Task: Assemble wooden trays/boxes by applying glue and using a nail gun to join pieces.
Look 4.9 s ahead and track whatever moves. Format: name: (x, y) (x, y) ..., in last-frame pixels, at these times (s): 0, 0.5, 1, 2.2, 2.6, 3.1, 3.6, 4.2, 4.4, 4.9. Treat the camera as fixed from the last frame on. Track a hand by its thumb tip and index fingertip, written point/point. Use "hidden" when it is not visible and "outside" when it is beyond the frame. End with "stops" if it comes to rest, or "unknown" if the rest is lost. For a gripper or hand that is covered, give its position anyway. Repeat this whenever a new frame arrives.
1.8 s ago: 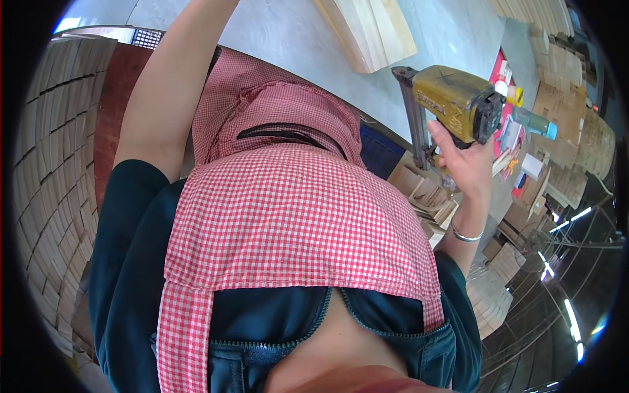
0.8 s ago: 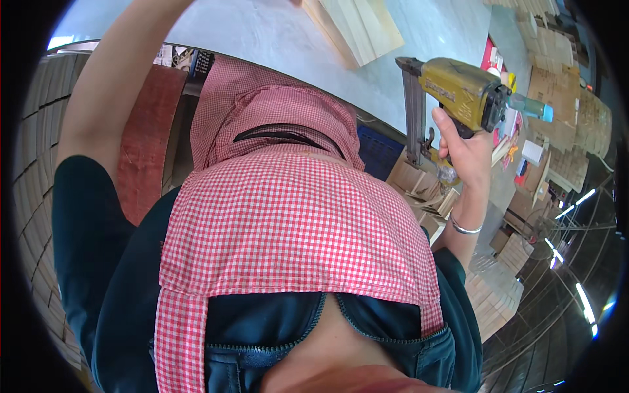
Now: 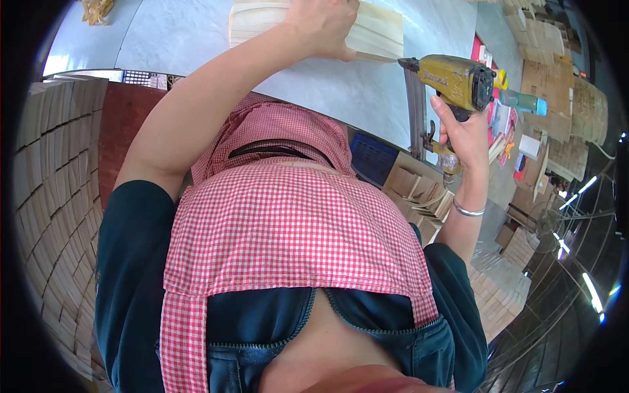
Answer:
yellow pneumatic nail gun: (451, 85) (452, 82) (453, 82) (430, 74) (420, 69) (370, 63) (361, 58) (340, 23) (341, 22) (423, 50)
rectangular wooden box: (319, 29) (321, 32) (320, 30) (348, 30) (332, 29) (336, 21) (326, 17) (306, 19) (304, 19) (314, 17)
left hand: (351, 50)/(339, 17) (353, 55)/(339, 24) (343, 58)/(332, 13) (324, 58)/(305, 26) (290, 70)/(268, 8) (290, 69)/(270, 10) (285, 69)/(268, 9) (283, 60)/outside (284, 62)/outside unknown
right hand: (436, 100)/(438, 104) (436, 97)/(440, 102) (438, 99)/(440, 104) (410, 93)/(416, 100) (398, 93)/(406, 93) (352, 96)/(365, 82) (344, 92)/(361, 76) (328, 57)/(348, 44) (328, 56)/(349, 42) (401, 71)/(418, 61)

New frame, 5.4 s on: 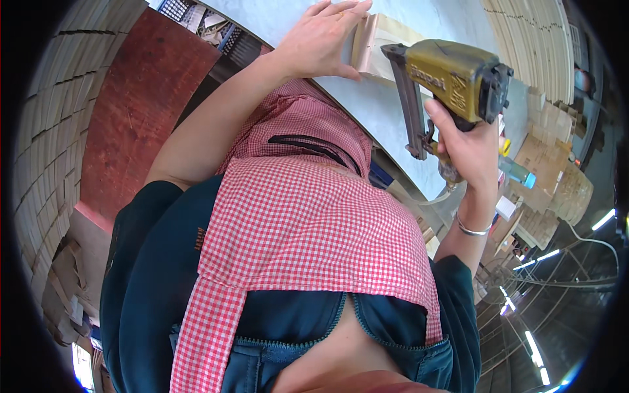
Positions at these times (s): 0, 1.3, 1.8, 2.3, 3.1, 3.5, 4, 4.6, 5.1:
yellow pneumatic nail gun: (449, 84) (441, 105) (442, 106) (444, 108) (444, 109) (441, 109) (442, 109) stops
left hand: (360, 73)/(367, 4) (363, 43)/(364, 48) (365, 45)/(365, 52) (364, 46)/(363, 53) (370, 33)/(365, 42) (356, 18)/(350, 27) (363, 26)/(357, 38) (377, 39)/(371, 53) (360, 45)/(346, 49)
right hand: (432, 105)/(442, 96) (419, 126)/(433, 115) (418, 123)/(431, 111) (420, 126)/(432, 115) (418, 128)/(432, 115) (414, 128)/(428, 117) (413, 128)/(426, 116) (413, 127)/(424, 114) (416, 121)/(424, 106)

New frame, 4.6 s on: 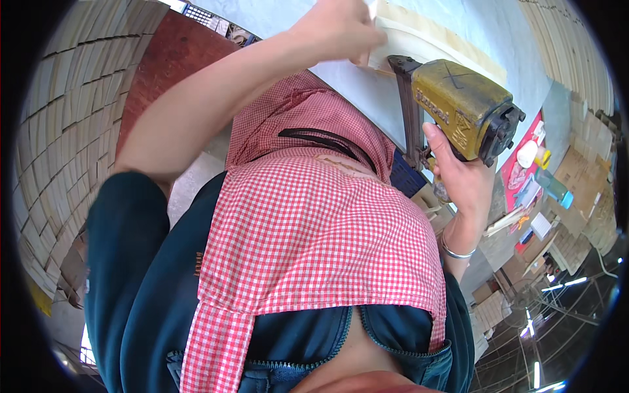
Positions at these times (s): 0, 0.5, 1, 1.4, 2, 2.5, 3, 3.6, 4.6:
yellow pneumatic nail gun: (459, 108) (463, 125) (450, 121) (508, 172) (500, 197) (506, 217) stops
rectangular wooden box: (435, 45) (431, 41) (417, 40) (417, 40) (417, 40) (389, 19) (397, 19) hidden hidden
left hand: (388, 30)/(382, 45) (368, 37)/(354, 42) outside (179, 73)/(185, 73) (312, 70)/outside (312, 49)/(322, 74) (360, 78)/(370, 69) unknown
right hand: (427, 130)/(443, 115) (430, 123)/(443, 106) (424, 108)/(434, 99) (481, 161)/(483, 160) (491, 195)/(492, 204) (497, 180)/(498, 181) (421, 96)/(429, 88) (426, 77)/(428, 69) (424, 91)/(432, 84)

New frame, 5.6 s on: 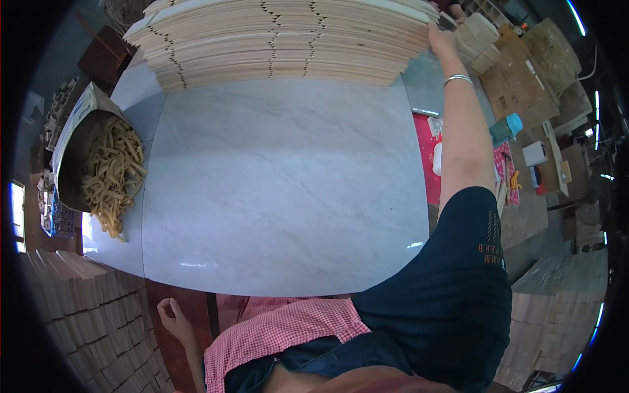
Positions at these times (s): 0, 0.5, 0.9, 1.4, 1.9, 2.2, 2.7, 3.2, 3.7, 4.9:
bunch of long grooved wooden slats: (293, 8) (289, 6) (283, 1) (286, 26) (280, 172) (266, 145) (250, 131) (267, 185) (271, 184) (276, 188)
left hand: (172, 302)/(172, 303) (183, 297)/(179, 292) (177, 285)/(172, 280) (204, 24)/(219, 41) (240, 189)/(241, 188) (216, 187)/(220, 188) (203, 176)/(209, 176) (280, 206)/(281, 204) (189, 209)/(188, 181) (179, 237)/(178, 213)
right hand: (431, 23)/(435, 36) (418, 11)/(428, 26) (421, 8)/(426, 27) (445, 84)/(433, 97) (439, 212)/(446, 207) (440, 230)/(451, 219) (291, 273)/(288, 262) (379, 210)/(380, 181) (385, 208)/(379, 187) (379, 219)/(373, 198)

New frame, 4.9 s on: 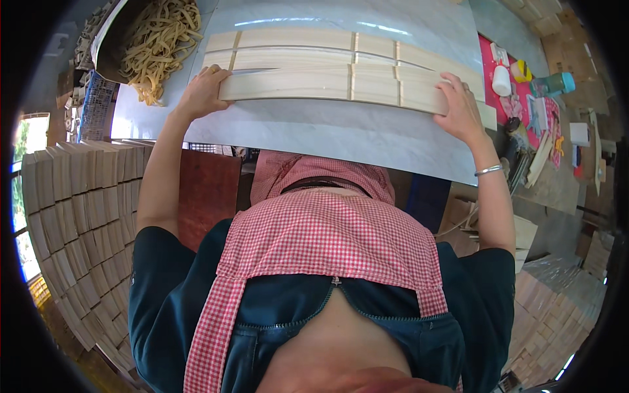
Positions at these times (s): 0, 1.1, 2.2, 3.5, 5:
bunch of long grooved wooden slats: (334, 71) (347, 65) (369, 84) (351, 77) (350, 77)
left hand: (225, 99)/(229, 75) (232, 97)/(234, 78) (220, 114)/(202, 89) (223, 70)/(208, 65) (226, 44)/(210, 43)
right hand: (439, 112)/(437, 88) (443, 130)/(449, 109) (478, 147)/(486, 138) (486, 122)/(491, 116) (484, 94)/(489, 93)

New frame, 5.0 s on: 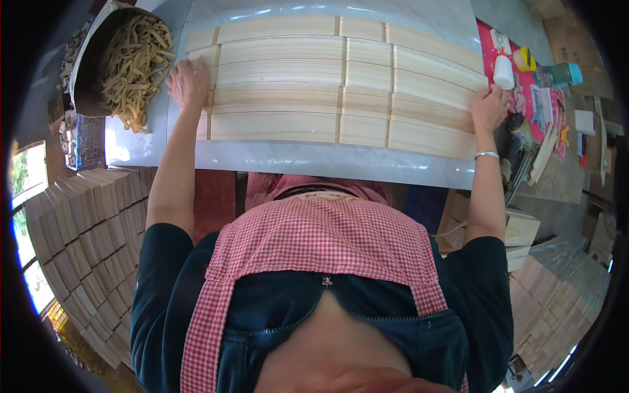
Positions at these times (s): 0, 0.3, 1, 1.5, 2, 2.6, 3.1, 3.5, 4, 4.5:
left hand: (202, 59)/(186, 60) (206, 48)/(191, 48) (206, 48)/(191, 48) (200, 55)/(187, 52) (198, 92)/(185, 87) (201, 93)/(186, 88) (202, 125)/(181, 109) (203, 135)/(185, 114) (203, 135)/(187, 114) unknown
right hand: (484, 87)/(489, 85) (480, 73)/(482, 73) (479, 73)/(485, 78) (483, 78)/(490, 82) (481, 112)/(489, 114) (483, 111)/(490, 115) (483, 133)/(492, 134) (481, 135)/(488, 137) stops

